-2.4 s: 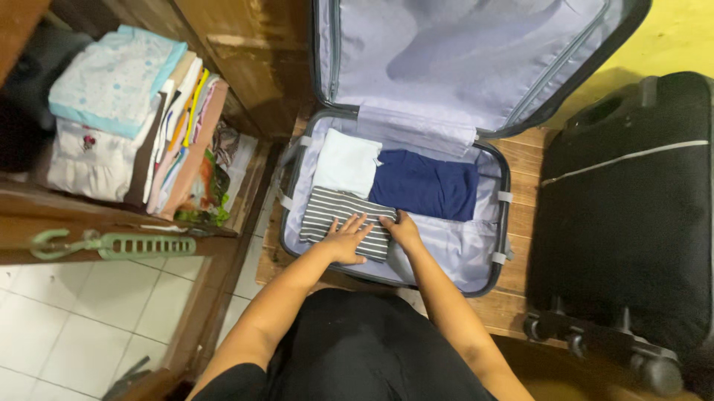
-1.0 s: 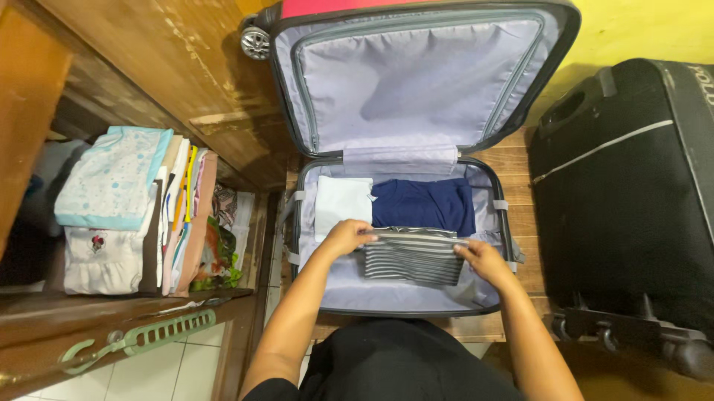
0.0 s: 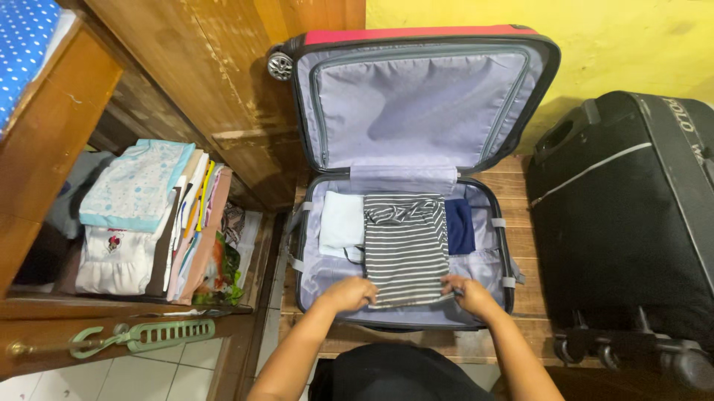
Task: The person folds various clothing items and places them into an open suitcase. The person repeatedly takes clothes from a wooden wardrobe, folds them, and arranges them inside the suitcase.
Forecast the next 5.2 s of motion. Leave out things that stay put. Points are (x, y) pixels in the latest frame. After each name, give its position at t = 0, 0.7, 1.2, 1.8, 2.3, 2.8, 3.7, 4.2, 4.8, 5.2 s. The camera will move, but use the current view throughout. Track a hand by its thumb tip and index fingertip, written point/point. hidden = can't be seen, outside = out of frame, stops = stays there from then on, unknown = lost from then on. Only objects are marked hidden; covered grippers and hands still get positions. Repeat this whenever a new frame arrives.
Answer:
grey and white striped top: (406, 250) (410, 259) (414, 256) (421, 257) (422, 260) (407, 235) (404, 225) (403, 233) stops
left hand: (365, 302)/(373, 301) (383, 277)/(384, 275) (385, 248)/(371, 234) (393, 228)/(366, 211) (368, 231)/(376, 226) (353, 260)/(336, 250) (357, 251)/(353, 250) (347, 251)/(351, 248) (349, 257)/(339, 239) (349, 253)/(340, 241)
right hand: (456, 300)/(444, 292) (438, 268)/(439, 263) (449, 279)/(447, 272) (458, 269)/(454, 271) (476, 238)/(466, 234) (446, 244)/(446, 238) (451, 230)/(451, 232) (447, 251)/(448, 253) (446, 251)/(452, 251) (444, 256)/(447, 256)

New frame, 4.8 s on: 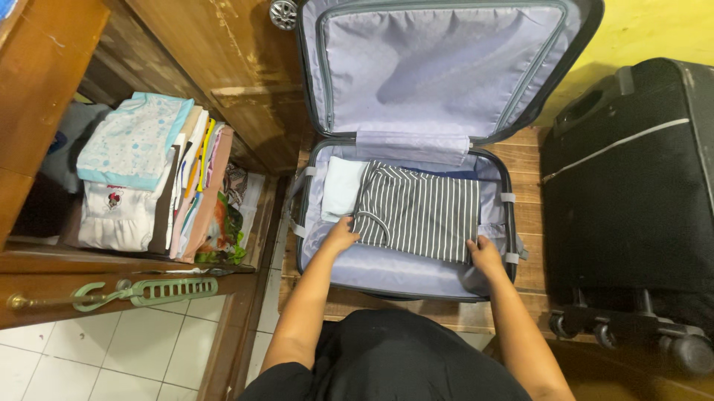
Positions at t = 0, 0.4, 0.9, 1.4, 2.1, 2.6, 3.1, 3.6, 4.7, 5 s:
grey and white striped top: (417, 213) (417, 215) (416, 217) (414, 235) (299, 234) (137, 192) (76, 172) (95, 195) (100, 182) (103, 200)
left hand: (362, 233)/(353, 214) (362, 229)/(353, 215) (367, 216)/(357, 200) (361, 244)/(363, 219) (249, 274)/(229, 238) (115, 243)/(82, 219) (53, 214)/(29, 211) (110, 203)/(107, 198) (58, 234)/(59, 222) (94, 250)/(101, 243)
right hand: (464, 236)/(470, 236) (461, 241)/(464, 241) (450, 244)/(458, 216) (463, 254)/(468, 219) (362, 218)/(342, 180) (198, 169)/(167, 139) (121, 134)/(85, 113) (126, 151)/(116, 141) (117, 141)/(106, 140) (118, 154)/(110, 150)

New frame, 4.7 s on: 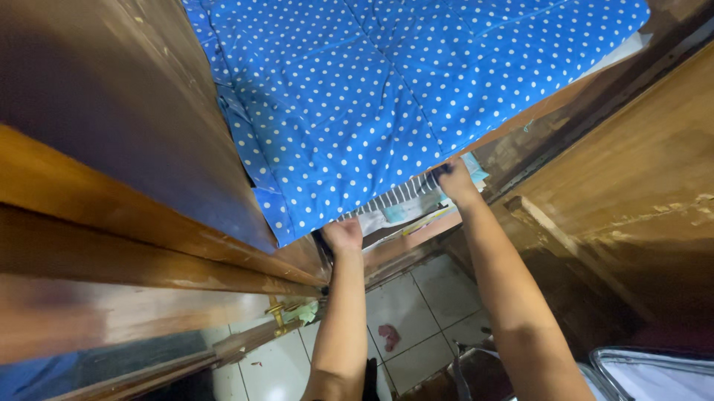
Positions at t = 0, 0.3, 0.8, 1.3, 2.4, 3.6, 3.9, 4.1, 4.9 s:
grey and white striped top: (393, 197) (377, 210) (374, 212) (359, 222) (379, 209) stops
left hand: (324, 208)/(331, 195) (328, 236)/(335, 232) (347, 245)/(357, 249) (394, 205)/(375, 188) (533, 343)/(544, 306) outside outside outside outside
right hand: (434, 169)/(428, 161) (427, 185)/(423, 174) (434, 190)/(438, 190) (398, 192)/(399, 177) (545, 366)/(553, 329) outside outside outside outside

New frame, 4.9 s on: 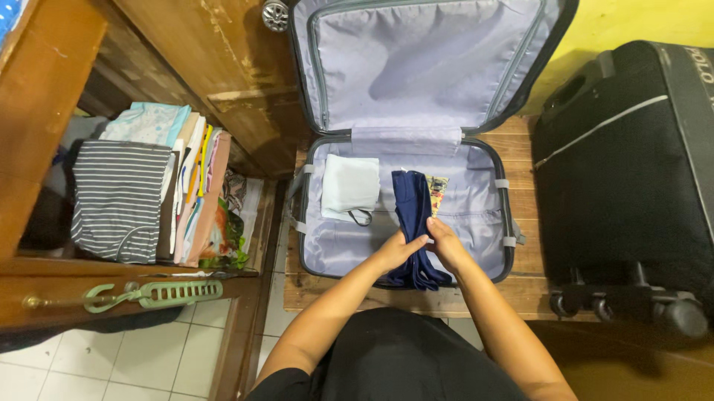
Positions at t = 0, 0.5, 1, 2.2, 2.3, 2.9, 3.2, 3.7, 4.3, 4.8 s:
navy printed T-shirt: (416, 225) (413, 221) (406, 213) (412, 207) (412, 207) (405, 203) (407, 205) (421, 216) (439, 208) (421, 229)
left hand: (425, 239)/(428, 222) (422, 240)/(423, 225) (414, 228)/(415, 223) (368, 222)/(371, 223) (370, 224)/(367, 222) (369, 228)/(367, 223) (377, 225)/(375, 216) (366, 204)/(372, 188) (372, 194)/(376, 176) (366, 181)/(395, 194)
right hand: (431, 221)/(418, 219) (434, 222)/(420, 216) (428, 219)/(417, 206) (375, 245)/(379, 225) (383, 234)/(381, 231) (420, 219)/(431, 193) (390, 239)/(383, 223) (442, 219)/(433, 216) (496, 190)/(474, 189) (466, 217)/(451, 217)

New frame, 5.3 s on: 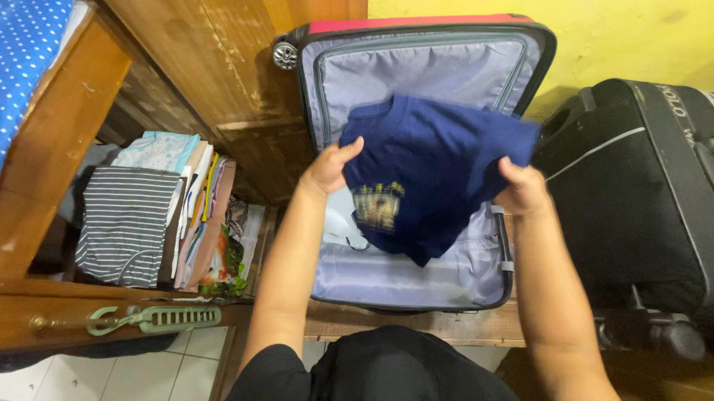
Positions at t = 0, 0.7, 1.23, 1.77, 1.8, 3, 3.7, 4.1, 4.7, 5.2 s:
navy printed T-shirt: (430, 173) (409, 233) (401, 250) (396, 261) (396, 261) (404, 229) (401, 256) (400, 241) stops
left hand: (360, 142)/(378, 138) (343, 212)/(369, 222) (363, 268)/(364, 249) (350, 310)/(359, 283) (346, 307)/(360, 283) (350, 258)/(356, 251) (345, 299)/(349, 295) (358, 221)/(366, 227) (358, 244)/(350, 240) (354, 255)/(343, 246)
right hand: (504, 159)/(485, 144) (472, 238)/(452, 237) (440, 269)/(438, 259) (435, 320)/(437, 293) (436, 324)/(435, 294) (465, 277)/(457, 264) (465, 305)/(458, 296) (440, 230)/(443, 226) (432, 250)/(443, 248) (440, 258)/(442, 259)

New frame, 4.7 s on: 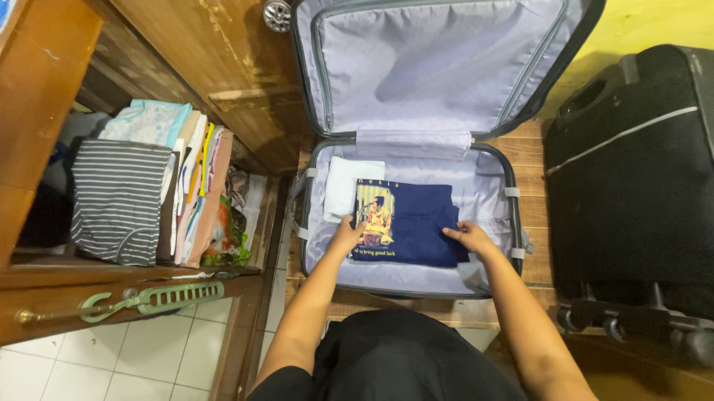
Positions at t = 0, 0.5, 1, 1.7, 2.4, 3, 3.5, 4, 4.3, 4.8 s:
navy printed T-shirt: (406, 223) (404, 220) (403, 223) (408, 221) (400, 227) (396, 231) (413, 242) (363, 232) (261, 208) (139, 176)
left hand: (365, 223)/(357, 219) (361, 235)/(349, 225) (359, 239)/(345, 224) (362, 235)/(345, 213) (370, 242)/(359, 242) (368, 235)/(367, 234) (365, 249)/(373, 239) (311, 272)/(305, 224) (198, 253)/(192, 205) (105, 228)/(85, 195)
right hand: (443, 230)/(453, 227) (450, 238)/(452, 239) (444, 231)/(457, 221) (451, 240)/(460, 242) (442, 250)/(444, 251) (433, 238)/(430, 241) (468, 241)/(454, 223) (424, 236)/(404, 210) (326, 208)/(309, 181) (190, 166)/(168, 139)

